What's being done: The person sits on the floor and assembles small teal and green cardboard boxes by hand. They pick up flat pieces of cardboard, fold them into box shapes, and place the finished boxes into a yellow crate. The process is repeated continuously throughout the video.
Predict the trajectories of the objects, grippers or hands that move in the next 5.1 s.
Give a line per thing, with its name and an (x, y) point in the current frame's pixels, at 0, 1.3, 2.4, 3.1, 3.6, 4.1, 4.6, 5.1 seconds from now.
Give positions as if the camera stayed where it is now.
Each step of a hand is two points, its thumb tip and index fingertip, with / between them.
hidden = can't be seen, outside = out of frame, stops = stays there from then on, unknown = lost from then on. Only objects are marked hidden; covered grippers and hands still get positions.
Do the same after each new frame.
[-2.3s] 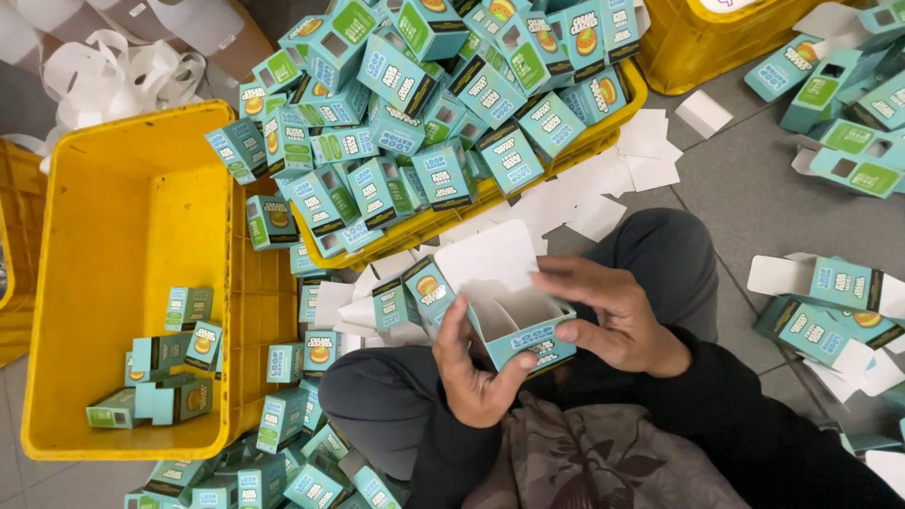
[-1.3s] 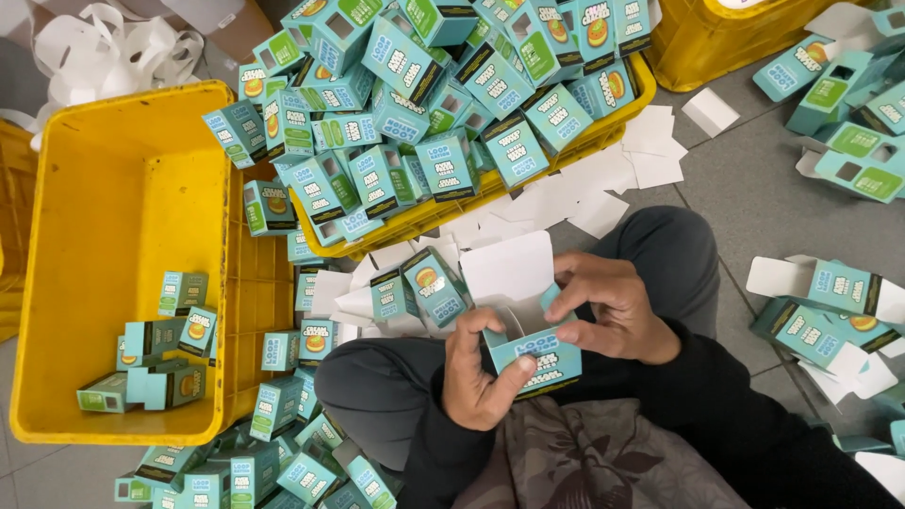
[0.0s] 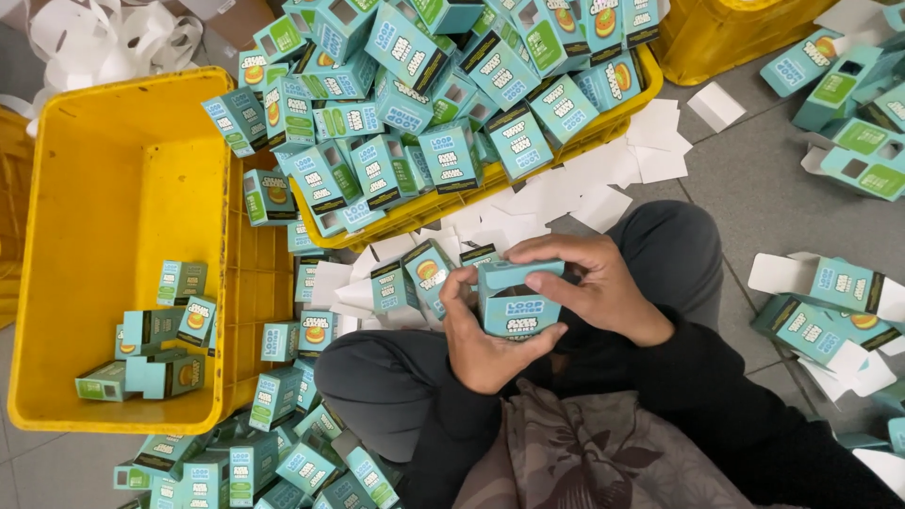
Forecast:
teal cardboard box: (519, 298) (508, 302) (529, 307) (524, 294) (512, 303) (183, 339) (190, 375) (190, 375)
left hand: (566, 327)/(473, 268) (523, 294)/(474, 254) (547, 300)/(508, 270) (544, 291)/(509, 283) (516, 285)/(498, 271) (148, 359)/(164, 354) (477, 315)/(462, 267) (497, 308)/(463, 251)
right hand: (528, 280)/(518, 261) (546, 271)/(522, 260) (551, 298)/(544, 270) (532, 266)/(533, 273) (523, 264)/(527, 276) (519, 297)/(512, 278) (497, 277)/(491, 267) (508, 275)/(507, 279)

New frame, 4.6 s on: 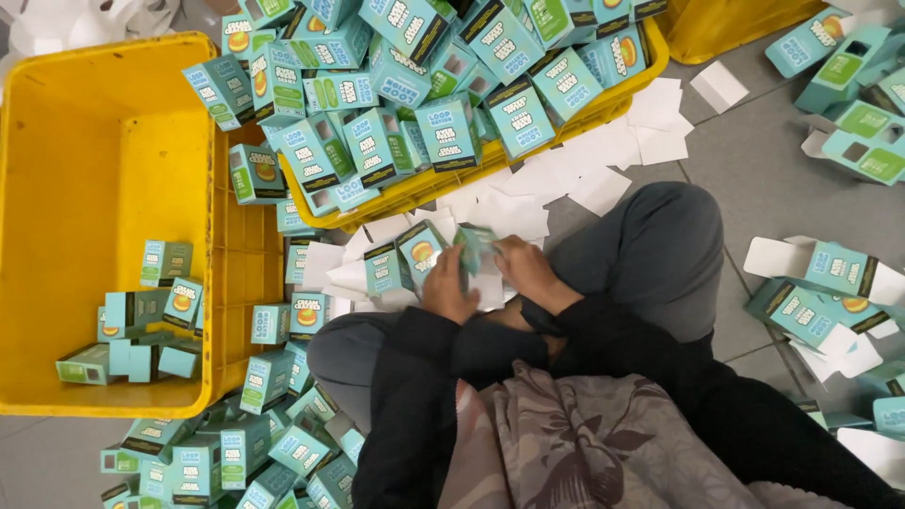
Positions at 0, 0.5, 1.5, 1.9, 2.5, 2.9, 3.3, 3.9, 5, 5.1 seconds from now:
teal cardboard box: (478, 252) (480, 252) (447, 247) (449, 246) (460, 250) (455, 255) (448, 264) (445, 260) (448, 254) (451, 253)
white cardboard insert: hidden hidden (495, 199) (494, 204) (502, 228) (462, 251) (458, 264) (456, 261) (462, 255) (463, 254)
left hand: (476, 293)/(462, 244) (499, 287)/(465, 228) (474, 272)/(446, 261) (472, 276)/(450, 250) (480, 277)/(457, 229) (482, 273)/(454, 226) (490, 273)/(441, 231) (486, 268)/(437, 227) (480, 264)/(452, 236) (483, 266)/(450, 232)
right hand: (498, 255)/(492, 245) (509, 253)/(507, 257) (509, 217)/(500, 198) (506, 213)/(499, 196) (519, 240)/(484, 227) (488, 257)/(456, 248) (458, 245)/(447, 254) (460, 246)/(454, 262) (468, 259)/(453, 251) (473, 264)/(458, 244)

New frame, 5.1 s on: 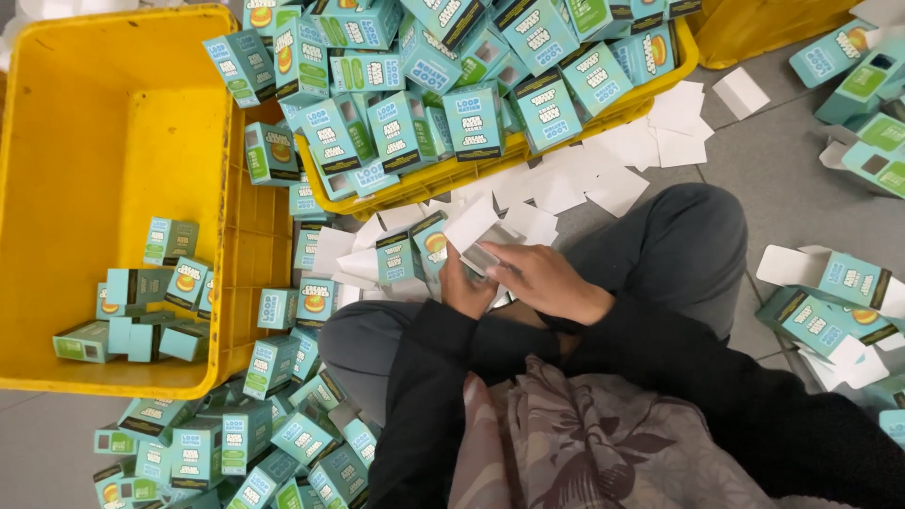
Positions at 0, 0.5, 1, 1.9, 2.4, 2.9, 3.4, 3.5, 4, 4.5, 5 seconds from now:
teal cardboard box: (481, 250) (534, 272) (545, 281) (538, 269) (535, 270) (534, 271) (523, 270) (525, 269) (533, 275) (544, 275) (196, 266)
white cardboard insert: (482, 254) (530, 254) hidden hidden hidden hidden hidden hidden hidden hidden hidden
left hand: (498, 268)/(468, 232) (550, 294)/(481, 230) (549, 296)/(509, 244) (575, 293)/(477, 221) (574, 294)/(475, 222) (573, 298)/(476, 220) (564, 288)/(467, 218) (569, 286)/(485, 221) (542, 265)/(518, 248) (553, 273)/(529, 260) (195, 277)/(161, 288)
right hand: (495, 264)/(480, 243) (565, 284)/(565, 222) (575, 271)/(590, 261) (549, 244)/(540, 228) (546, 247)/(535, 233) (565, 245)/(537, 238) (547, 275)/(521, 238) (542, 270)/(522, 235) (543, 261)/(533, 244) (558, 226)/(546, 249) (557, 276)/(544, 249)

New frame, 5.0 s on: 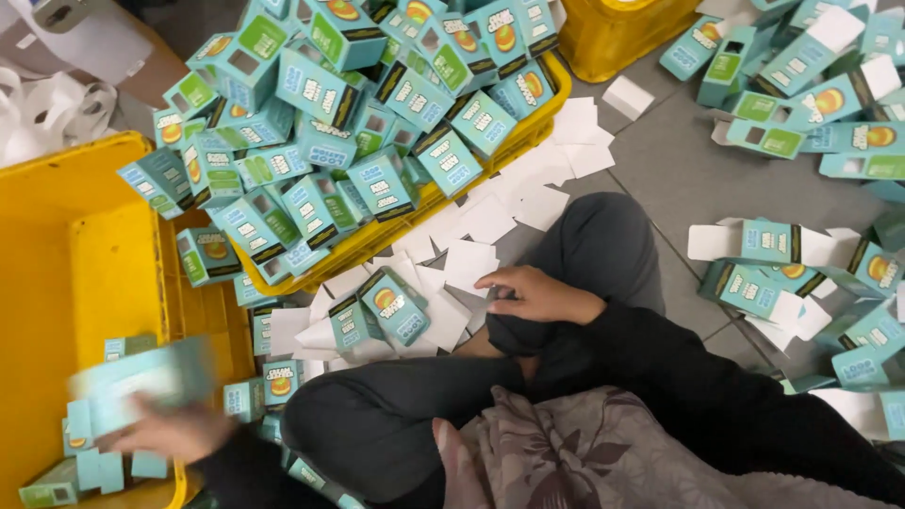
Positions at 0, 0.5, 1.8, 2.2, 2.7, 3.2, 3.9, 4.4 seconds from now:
teal cardboard box: (144, 385) (129, 412) stops
teal cardboard box: (394, 305) (394, 305) (437, 281) (428, 281) (447, 296) (450, 309) (438, 299) (435, 289)
white cardboard insert: hidden (486, 222) (487, 226) (477, 253) (506, 255) (489, 266) (480, 285) (490, 241)
left hand: (142, 397)/(109, 417) (239, 323)/(244, 314) (412, 250)/(430, 257) (402, 250)/(428, 251) (408, 269)/(453, 265) (425, 287)/(460, 265) (400, 273)/(433, 252) (393, 266)/(423, 258)
right hand: (494, 309)/(477, 285) (484, 307)/(471, 289) (506, 243)/(504, 205) (483, 278)/(490, 219) (514, 277)/(488, 222) (499, 281)/(483, 225) (474, 309)/(467, 248) (501, 253)/(487, 228)

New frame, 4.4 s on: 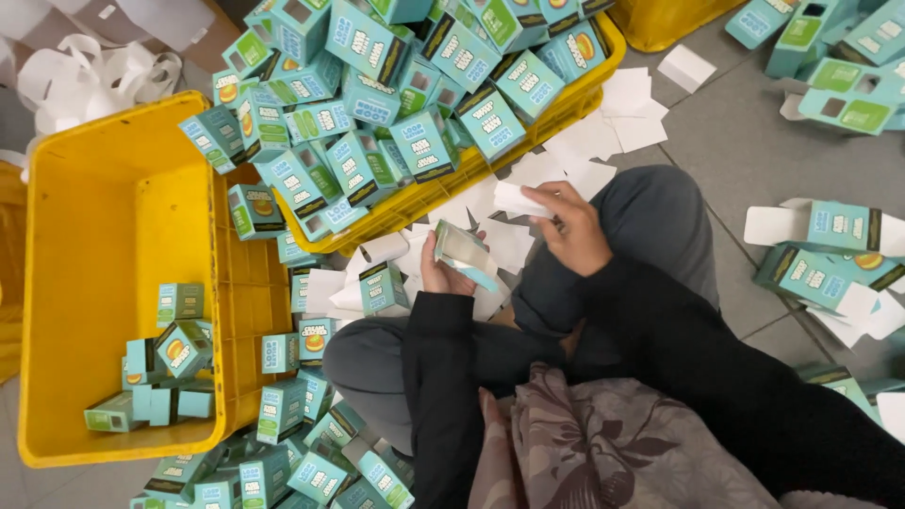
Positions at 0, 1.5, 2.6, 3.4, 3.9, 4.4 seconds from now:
teal cardboard box: (465, 256) (472, 245) (502, 293) (430, 273) stops
left hand: (425, 231)/(456, 227) (478, 259)/(462, 234) (511, 305)/(482, 274) (445, 285)/(404, 269) (444, 281)/(405, 265) (463, 284)/(419, 264)
right hand: (532, 217)/(520, 190) (492, 242)/(480, 206) (507, 221)/(508, 213) (532, 276)/(497, 242) (514, 262)/(493, 236) (504, 249)/(470, 219)

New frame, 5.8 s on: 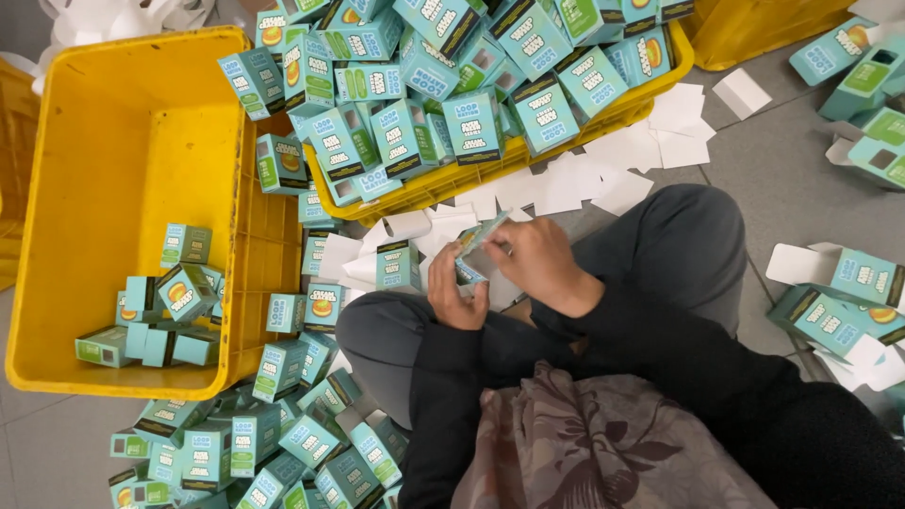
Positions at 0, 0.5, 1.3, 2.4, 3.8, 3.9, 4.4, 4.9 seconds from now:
teal cardboard box: (478, 254) (471, 257) (498, 277) (504, 287) (502, 277) (500, 275) (502, 277) (509, 274)
left hand: (486, 269)/(458, 247) (478, 267)/(452, 253) (494, 276)/(443, 241) (498, 291)/(483, 260) (538, 292)/(467, 232) (535, 286)/(462, 232) (535, 291)/(477, 244) (548, 288)/(481, 235)
right hand: (491, 241)/(490, 246) (490, 256)/(503, 270) (513, 268)/(508, 224) (517, 273)/(503, 251) (523, 269)/(504, 253) (527, 267)/(502, 250) (523, 274)/(504, 251) (507, 276)/(488, 265)

